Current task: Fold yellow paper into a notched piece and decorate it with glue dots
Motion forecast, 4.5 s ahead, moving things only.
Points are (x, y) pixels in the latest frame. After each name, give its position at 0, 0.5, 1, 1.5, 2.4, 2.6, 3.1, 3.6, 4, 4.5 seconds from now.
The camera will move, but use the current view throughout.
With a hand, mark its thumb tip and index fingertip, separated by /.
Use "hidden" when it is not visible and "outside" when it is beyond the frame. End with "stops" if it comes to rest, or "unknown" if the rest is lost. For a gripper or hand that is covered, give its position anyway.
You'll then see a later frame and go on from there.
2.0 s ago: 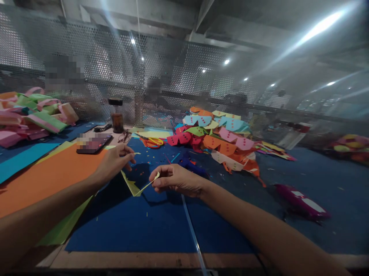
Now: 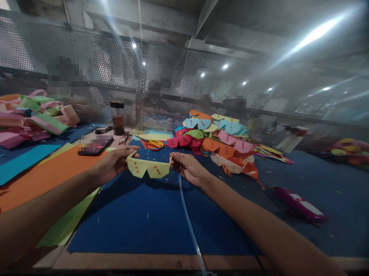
yellow notched paper glasses with red dots: (148, 167) (148, 167) (148, 169) (147, 170) (148, 168) (148, 169) (166, 144) (203, 109) (222, 114) (219, 115)
left hand: (135, 151)/(139, 147) (135, 150)/(138, 147) (135, 151)/(139, 147) (136, 152)/(138, 149) (135, 152)/(137, 149) (135, 152)/(138, 150) (135, 148)/(136, 148) (139, 155)/(140, 155) (141, 159)/(141, 158) (142, 161)/(142, 160)
right hand: (172, 154)/(171, 156) (172, 154)/(170, 158) (170, 156)/(168, 161) (169, 157)/(166, 162) (165, 163)/(163, 162) (164, 166)/(164, 167) (181, 141)/(181, 145) (220, 104)/(219, 107) (233, 111)/(236, 108) (228, 114)/(232, 111)

